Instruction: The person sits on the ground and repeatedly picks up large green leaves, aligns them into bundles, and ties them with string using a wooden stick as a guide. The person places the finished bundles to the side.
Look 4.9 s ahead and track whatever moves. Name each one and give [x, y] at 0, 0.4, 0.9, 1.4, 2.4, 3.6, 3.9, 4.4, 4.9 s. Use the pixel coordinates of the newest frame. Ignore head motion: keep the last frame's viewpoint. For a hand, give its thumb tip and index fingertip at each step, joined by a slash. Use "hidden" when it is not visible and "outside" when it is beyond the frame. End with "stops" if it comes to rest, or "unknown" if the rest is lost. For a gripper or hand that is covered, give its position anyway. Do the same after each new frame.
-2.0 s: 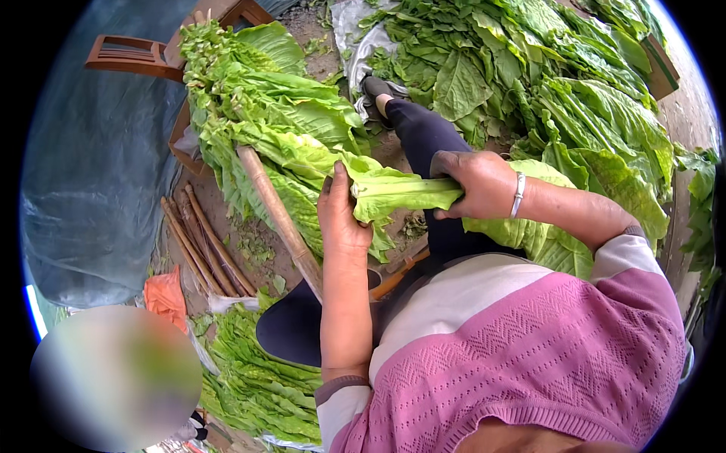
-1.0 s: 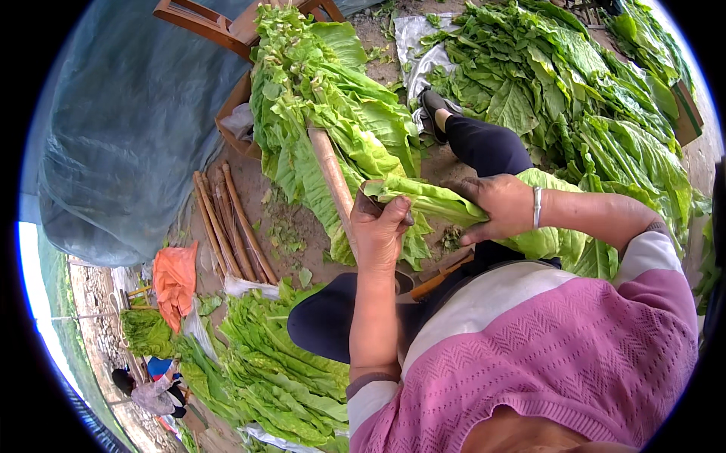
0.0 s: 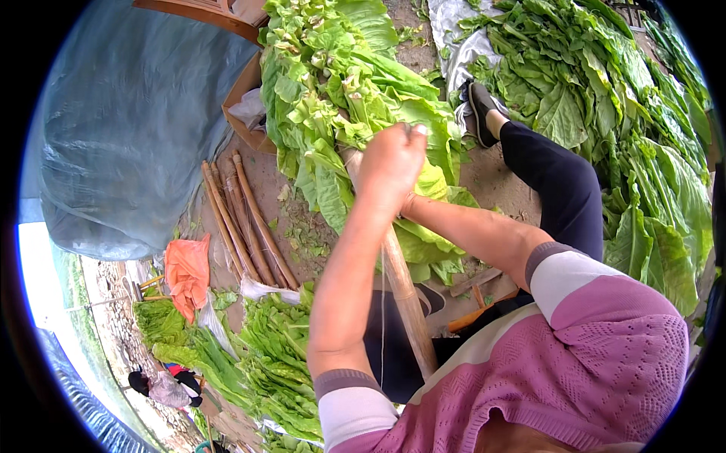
thin string: [382, 306] [415, 308] [448, 309] [547, 309] [529, 312] [520, 237] [498, 258] [362, 292] [390, 333]
bunch of large green leaves: [425, 210] [444, 220] [427, 219] [427, 219] [427, 219] [427, 219] [427, 219] [427, 219] hidden
bunch of large green leaves: hidden [635, 275] [607, 274] [629, 278] [625, 282] [633, 302] [615, 192] [451, 168] [421, 200]
left hand: [413, 127]/[413, 143] [399, 174]/[409, 167] [422, 259]/[428, 252] [566, 235]/[556, 223] [565, 246]/[562, 232] [569, 249]/[564, 254] [525, 276]/[511, 274] [315, 197]/[321, 203] [324, 200]/[329, 200]
right hand: [362, 186]/[359, 178] [430, 161]/[428, 151] [621, 207]/[626, 204] [583, 268]/[574, 247] [606, 223]/[606, 217] [588, 287]/[593, 251] [511, 167]/[486, 135] [410, 161]/[392, 144] [373, 163]/[371, 167]

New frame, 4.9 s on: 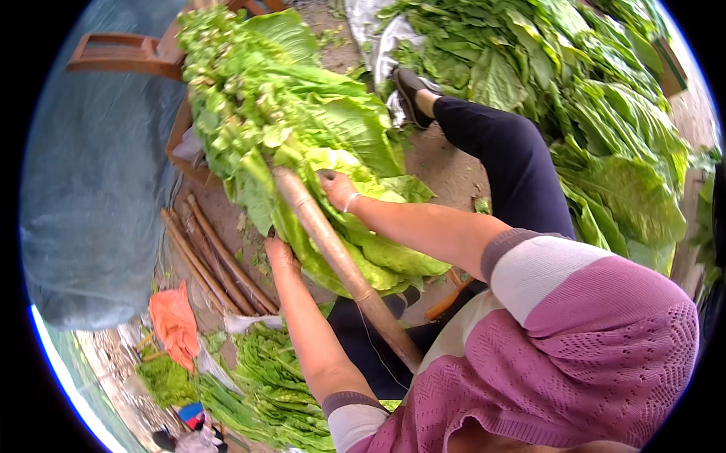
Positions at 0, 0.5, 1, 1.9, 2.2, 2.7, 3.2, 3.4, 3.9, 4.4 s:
thin string: [372, 334] [265, 257] [408, 314] [428, 275] [361, 295] [310, 318] [275, 285] [294, 293] [359, 379] hidden
bunch of large green leaves: [363, 198] [357, 159] stops
bunch of large green leaves: hidden [579, 231] [593, 224] [565, 174] [411, 213] [386, 221] [374, 221] [379, 218] [368, 232] [419, 230]
left hand: [274, 221]/[281, 219] [252, 304]/[264, 281] [380, 273]/[392, 264] [460, 274]/[436, 267] [357, 315]/[367, 318] [304, 209]/[307, 222] [176, 261]/[188, 264] [217, 256]/[222, 263] [403, 142]/[399, 156] [394, 241]/[404, 232]
right hand: [310, 174]/[311, 178] [522, 125]/[524, 116] [572, 191]/[573, 180] [503, 190]/[486, 173] [351, 235]/[337, 218] [314, 217]/[314, 215] [317, 215]/[305, 208] [320, 214]/[311, 207] [291, 212]/[292, 206] [493, 152]/[488, 140]

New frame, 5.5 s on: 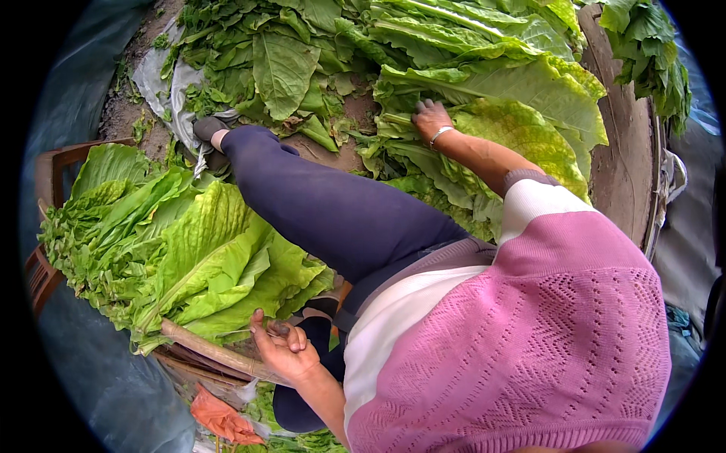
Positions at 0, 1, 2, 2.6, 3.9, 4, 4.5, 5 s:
thin string: hidden [254, 358] [201, 375] [293, 361] [301, 357] [306, 360] [276, 369] [245, 376]
bunch of large green leaves: [505, 136] [171, 269] [222, 263] stops
bunch of large green leaves: hidden hidden [522, 93] [515, 99] [514, 106] [517, 103] [342, 290] [338, 254]
left hand: [250, 325]/[257, 311] [184, 347]/[191, 346] [228, 401]/[232, 390] [229, 341]/[239, 332] [238, 332]/[248, 324] [242, 336]/[252, 328] [241, 332]/[226, 297] [251, 369]/[236, 351]
right hand: [422, 123]/[420, 119] [188, 303]/[175, 291] [376, 104]/[375, 98] [423, 84]/[416, 73] [444, 110]/[440, 102] [445, 111]/[442, 103] [293, 267]/[263, 238] [305, 271]/[270, 263]

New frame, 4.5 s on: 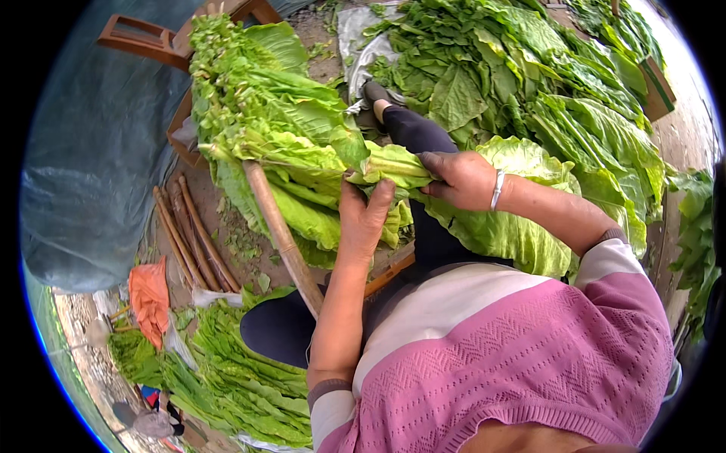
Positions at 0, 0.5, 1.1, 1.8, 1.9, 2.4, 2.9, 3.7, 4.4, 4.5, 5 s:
thin string: [331, 255] [304, 235] [265, 299] [335, 252] [335, 257] [333, 254] [448, 230] [399, 181] [364, 204] [360, 206] [292, 316]
bunch of large green leaves: [488, 198] [470, 200] [335, 214] [329, 187] stops
bunch of large green leaves: [530, 242] [530, 242] [530, 242] [530, 242] [530, 242] [529, 250] [513, 203] [527, 183] [495, 144] [473, 118] [328, 160]
left hand: [383, 183]/[373, 166] [329, 227]/[321, 212] [242, 203]/[246, 210] [283, 186]/[291, 181] [277, 201]/[286, 195] [295, 198]/[305, 194] [451, 170]/[443, 169] [462, 181]/[452, 181] [406, 219]/[383, 194] [396, 225]/[371, 197] [234, 204]/[238, 209]
right hand: [435, 188]/[432, 158] [436, 199]/[409, 181] [295, 214]/[285, 204] [364, 146]/[358, 136] [456, 120]/[453, 114] [498, 227]/[501, 223] [494, 167]/[489, 163] [475, 194]/[467, 175] [441, 140]/[419, 120] [422, 124]/[398, 107] [288, 174]/[283, 162]

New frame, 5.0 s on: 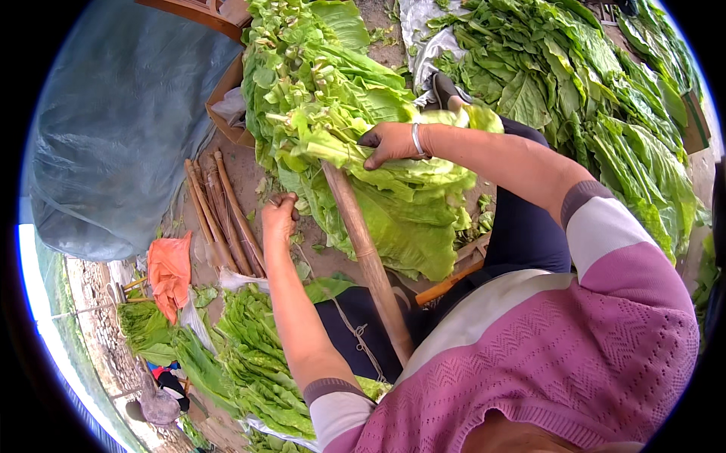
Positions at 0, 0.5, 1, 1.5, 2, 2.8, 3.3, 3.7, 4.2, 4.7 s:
thin string: [346, 319] [353, 323] [310, 219] [326, 331] [338, 219] hidden hidden hidden [347, 272] [304, 285]
bunch of large green leaves: [408, 159] [392, 191] [405, 187] stops
bunch of large green leaves: [628, 244] [628, 244] [628, 244] [624, 255] [617, 240] [596, 226] [585, 236] [566, 234] [497, 218] [423, 215]
left hand: [291, 192]/[293, 199] [309, 204]/[310, 212] [286, 297]/[300, 279] [294, 263]/[295, 257] [356, 248]/[350, 238] [515, 207]/[505, 199] [509, 216]/[494, 216] [469, 213]/[481, 218] [344, 297]/[358, 298] [298, 186]/[300, 193]
right hand: [365, 168]/[356, 154] [348, 165]/[360, 158] [567, 170]/[568, 162] [584, 204]/[584, 198] [592, 208]/[581, 192] [608, 164]/[605, 146] [534, 254]/[533, 205] [523, 250]/[525, 207] [439, 220]/[432, 211] [370, 210]/[359, 200]

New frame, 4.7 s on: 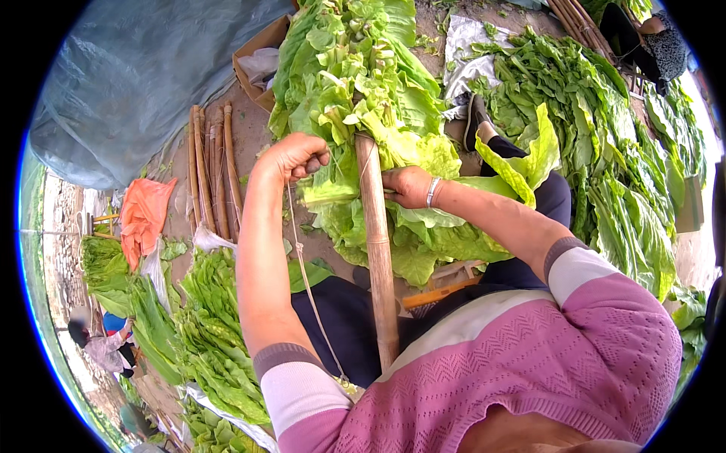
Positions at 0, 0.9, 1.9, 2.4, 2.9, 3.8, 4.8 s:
thin string: [299, 255] [464, 294] [519, 287] [515, 274] [496, 295] [443, 344] [353, 288]
bunch of large green leaves: [442, 215] [528, 205] [528, 205] [528, 205] [528, 205] hidden hidden
bunch of large green leaves: hidden [624, 273] [617, 289] [593, 254] [567, 258] [505, 83] [414, 193]
left hand: [325, 149]/[325, 157] [473, 220]/[471, 219] [537, 215]/[523, 207] [528, 217]/[516, 210] [539, 224]/[531, 213] [491, 185]/[480, 148] [304, 193]/[306, 183]
right hand: [384, 198]/[375, 184] [594, 205]/[600, 199] [565, 264]/[548, 247] [618, 223]/[618, 220] [566, 229]/[557, 217] [425, 145]/[408, 140] [402, 174]/[408, 163]

